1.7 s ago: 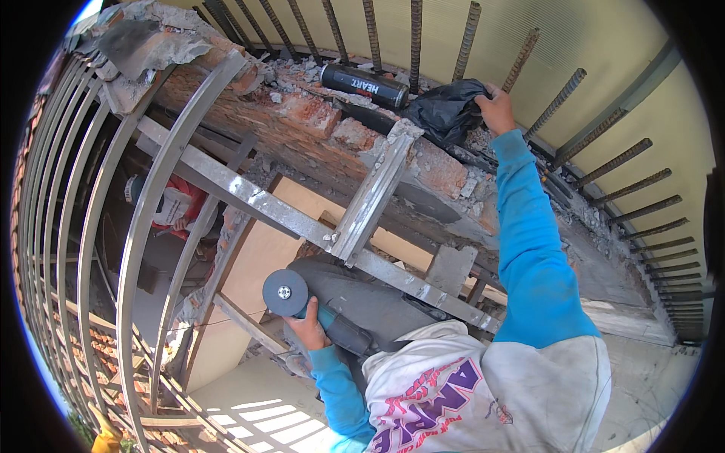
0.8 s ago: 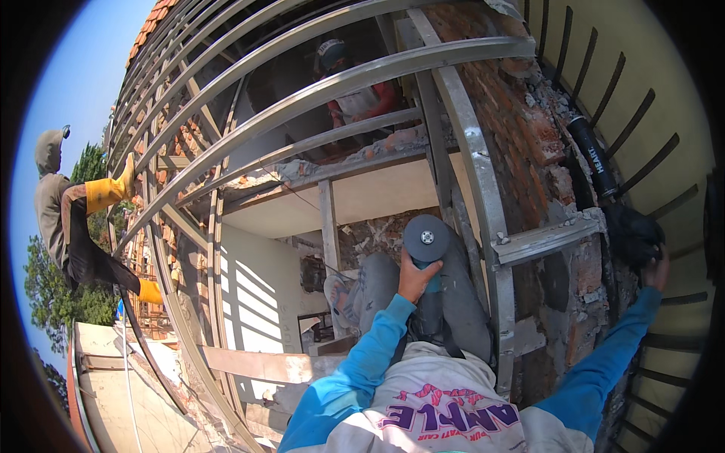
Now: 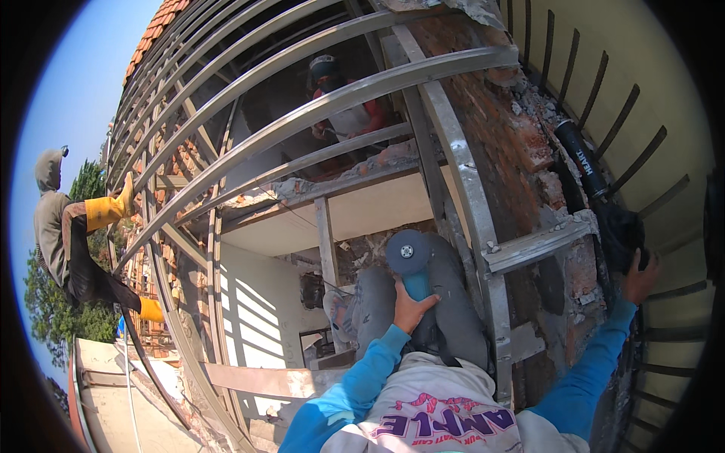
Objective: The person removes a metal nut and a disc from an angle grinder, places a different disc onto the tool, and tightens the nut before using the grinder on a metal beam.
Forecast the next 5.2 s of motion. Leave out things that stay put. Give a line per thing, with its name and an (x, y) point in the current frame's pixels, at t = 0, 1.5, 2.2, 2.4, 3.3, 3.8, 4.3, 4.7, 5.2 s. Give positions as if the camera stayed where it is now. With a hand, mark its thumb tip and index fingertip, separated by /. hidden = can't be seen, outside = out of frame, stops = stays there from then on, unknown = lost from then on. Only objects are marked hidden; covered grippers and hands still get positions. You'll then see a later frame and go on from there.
teal angle grinder: (416, 285) (509, 274) (541, 268) (525, 264) (454, 230) (447, 199) (458, 139) (466, 120) (463, 118)
left hand: (437, 296)/(408, 274) (420, 337)/(419, 321) (277, 300)/(269, 289) (284, 331)/(278, 314) (448, 302)/(438, 272) (460, 268)/(447, 239) (498, 198)/(484, 177) (500, 170)/(489, 155) (496, 168)/(485, 149)
right hand: (643, 250)/(652, 249) (546, 277)/(510, 246) (573, 262)/(550, 245) (555, 256)/(538, 245) (475, 235)/(456, 223) (466, 188)/(454, 184) (451, 158)/(478, 139) (455, 138)/(471, 128) (455, 133)/(468, 127)

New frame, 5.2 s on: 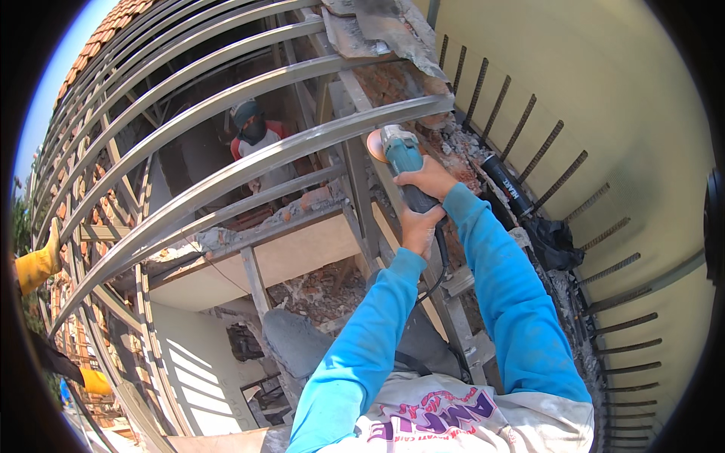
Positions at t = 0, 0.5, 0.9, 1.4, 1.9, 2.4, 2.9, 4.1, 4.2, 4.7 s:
teal angle grinder: (407, 163) (408, 161) (407, 160) (409, 160) (410, 159) (415, 149) (411, 147) (407, 148) stops
left hand: (443, 207)/(428, 190) (442, 203)/(430, 191) (442, 201)/(429, 190) (444, 198)/(433, 189) (450, 203)/(438, 194) (446, 186)/(444, 183) (443, 187)/(439, 185) (435, 184)/(437, 185) stops
right hand: (398, 177)/(407, 170) (400, 177)/(409, 171) (399, 177)/(409, 171) (400, 175)/(410, 173) (403, 178)/(416, 168) (405, 162)/(424, 154) (400, 162)/(421, 153) (392, 162)/(425, 147) stops

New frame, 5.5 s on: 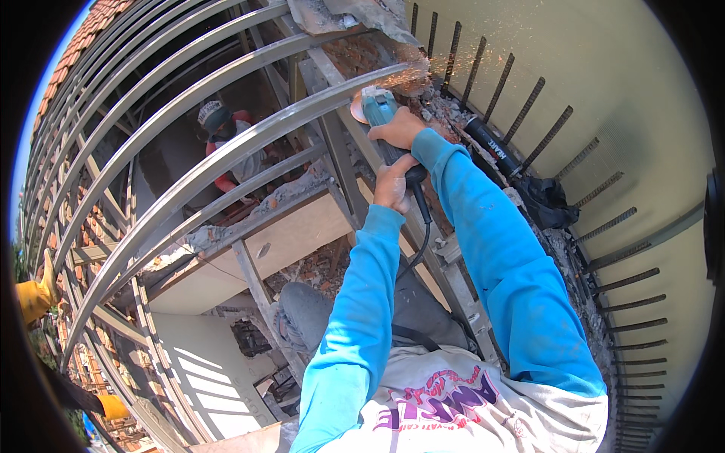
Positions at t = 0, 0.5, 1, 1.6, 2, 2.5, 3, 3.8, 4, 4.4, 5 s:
left hand: (412, 153)/(416, 155) (412, 153)/(414, 154) (411, 156)/(414, 157) (410, 156)/(413, 158) (408, 159)/(410, 158) (407, 167)/(405, 163) (410, 166)/(409, 162) (399, 164)/(402, 162) stops

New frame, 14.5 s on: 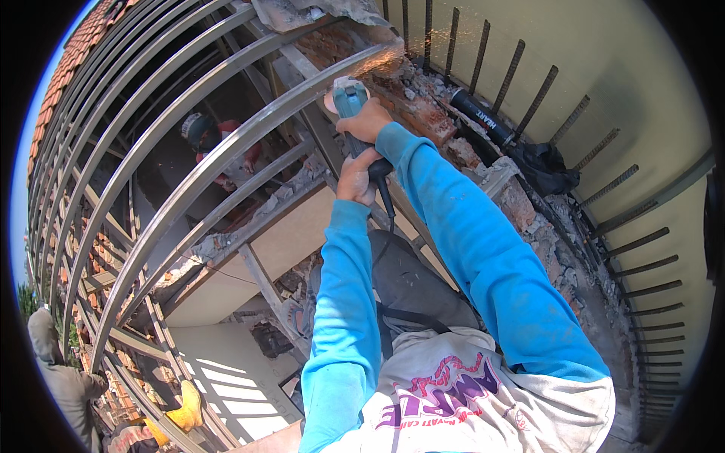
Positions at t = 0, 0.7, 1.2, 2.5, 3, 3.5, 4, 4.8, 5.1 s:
teal angle grinder: (352, 109) (352, 109) (352, 110) (354, 110) (328, 118) (306, 223) (324, 238) (358, 239) (357, 238)
left hand: (377, 147)/(381, 145) (379, 150)/(380, 146) (378, 149)/(379, 145) (378, 146)/(380, 144) (358, 156)/(361, 151) (371, 261)/(343, 245) (372, 285)/(331, 271) (397, 292)/(367, 273) (398, 291)/(367, 273)
right hand: (338, 128)/(374, 107) (337, 129)/(374, 109) (336, 129)/(373, 108) (338, 128)/(373, 107) (316, 142)/(348, 116) (313, 252)/(322, 207) (341, 218)/(314, 231) (388, 223)/(356, 226) (385, 225)/(356, 220)

